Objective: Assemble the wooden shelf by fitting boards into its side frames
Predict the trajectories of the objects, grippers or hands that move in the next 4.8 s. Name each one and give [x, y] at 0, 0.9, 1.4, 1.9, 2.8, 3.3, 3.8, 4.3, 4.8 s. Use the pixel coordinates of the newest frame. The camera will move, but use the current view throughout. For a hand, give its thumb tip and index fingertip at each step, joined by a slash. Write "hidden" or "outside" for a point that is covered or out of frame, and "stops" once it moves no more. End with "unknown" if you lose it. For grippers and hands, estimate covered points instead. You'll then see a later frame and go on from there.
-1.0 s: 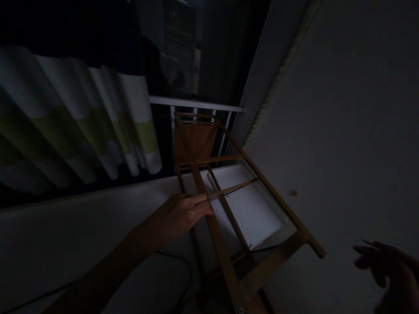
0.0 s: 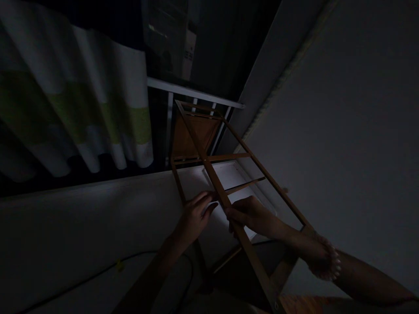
wooden shelf board: [229, 191] [220, 190] [218, 190] [217, 189] [217, 189] [217, 188] [220, 187] stops
left hand: [215, 205]/[220, 198] [215, 209]/[219, 199] [214, 207]/[218, 198] [208, 202]/[216, 194] [210, 202]/[215, 194] [207, 203]/[213, 195] [203, 168]/[213, 171] [215, 161]/[214, 158] [213, 161]/[212, 159]
right hand: [225, 211]/[233, 228] [222, 201]/[226, 216] [221, 201]/[226, 217] [222, 202]/[228, 218] [223, 197]/[228, 213] [221, 197]/[226, 213] [220, 199]/[227, 213] [221, 202]/[228, 215] [221, 204]/[228, 216]

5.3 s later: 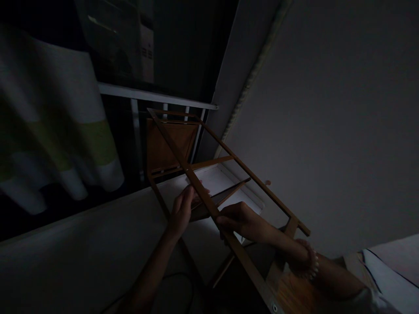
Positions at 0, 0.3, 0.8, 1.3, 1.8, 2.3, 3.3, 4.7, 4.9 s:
wooden shelf board: [213, 202] [209, 207] [206, 208] [206, 208] [207, 208] [206, 208] [205, 207] [209, 208] [209, 208]
left hand: [192, 188]/[201, 185] [206, 224]/[209, 209] [208, 228]/[212, 215] [212, 226]/[214, 217] [213, 227]/[214, 219] [212, 226]/[214, 217] [201, 201]/[209, 200] [205, 181]/[200, 178] [205, 181]/[201, 177]

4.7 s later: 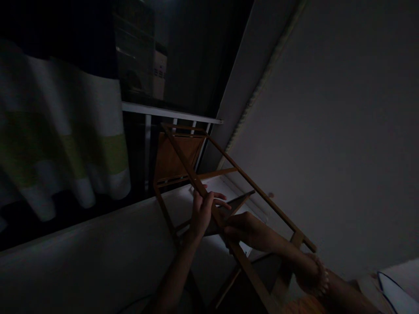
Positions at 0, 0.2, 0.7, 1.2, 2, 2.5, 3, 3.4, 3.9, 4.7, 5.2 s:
left hand: [213, 191]/[208, 188] [213, 191]/[209, 187] [216, 242]/[221, 224] [215, 238]/[222, 226] [215, 239]/[221, 231] [216, 239]/[221, 231] [214, 238]/[221, 229] [211, 183]/[206, 183] [210, 186]/[206, 184] [211, 186]/[205, 184] [212, 235]/[215, 210]

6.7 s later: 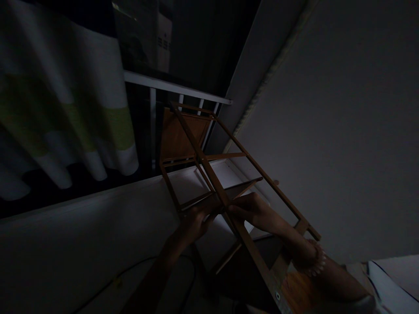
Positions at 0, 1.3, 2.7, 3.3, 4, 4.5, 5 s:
wooden shelf board: [221, 198] [223, 196] [224, 202] [224, 203] [226, 202] stops
left hand: [217, 215]/[225, 202] [218, 218]/[223, 202] [225, 215]/[229, 205] [220, 214]/[224, 206] [234, 207]/[235, 209] [234, 206]/[233, 209] [237, 206]/[239, 209]
right hand: [229, 210]/[232, 220] [229, 211]/[233, 219] [248, 200]/[239, 211] [243, 204]/[237, 200] [250, 203]/[231, 208] [250, 196]/[240, 201] [251, 209]/[239, 212]

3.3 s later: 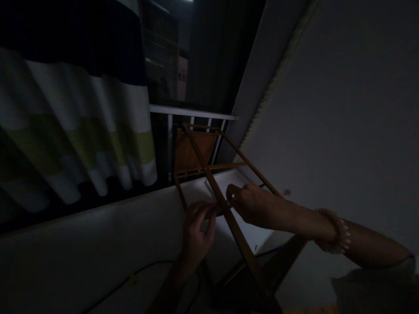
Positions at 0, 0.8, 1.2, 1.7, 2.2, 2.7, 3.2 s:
left hand: [217, 213]/[220, 207] [229, 207]/[230, 208] [229, 206]/[228, 209] [231, 206]/[233, 209] [202, 221]/[202, 215] [193, 224]/[190, 216] [191, 218]/[190, 216]
right hand: [235, 203]/[230, 200] [242, 203]/[225, 207] [242, 197]/[234, 201] [242, 208]/[232, 210] [238, 204]/[232, 210] [234, 206]/[225, 210] [229, 207]/[226, 214]

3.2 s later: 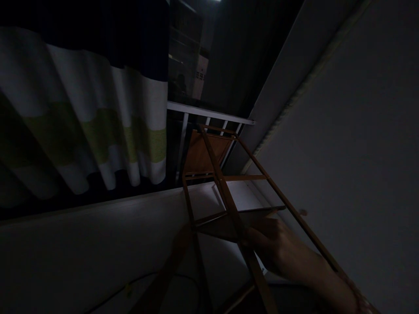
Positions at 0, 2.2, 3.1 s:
wooden shelf board: [236, 225] [237, 220] [230, 217]
left hand: [195, 228]/[194, 224] [223, 234]/[228, 221] [229, 239]/[237, 227]
right hand: [251, 239]/[245, 246] [268, 233]/[258, 228] [247, 233]/[257, 256]

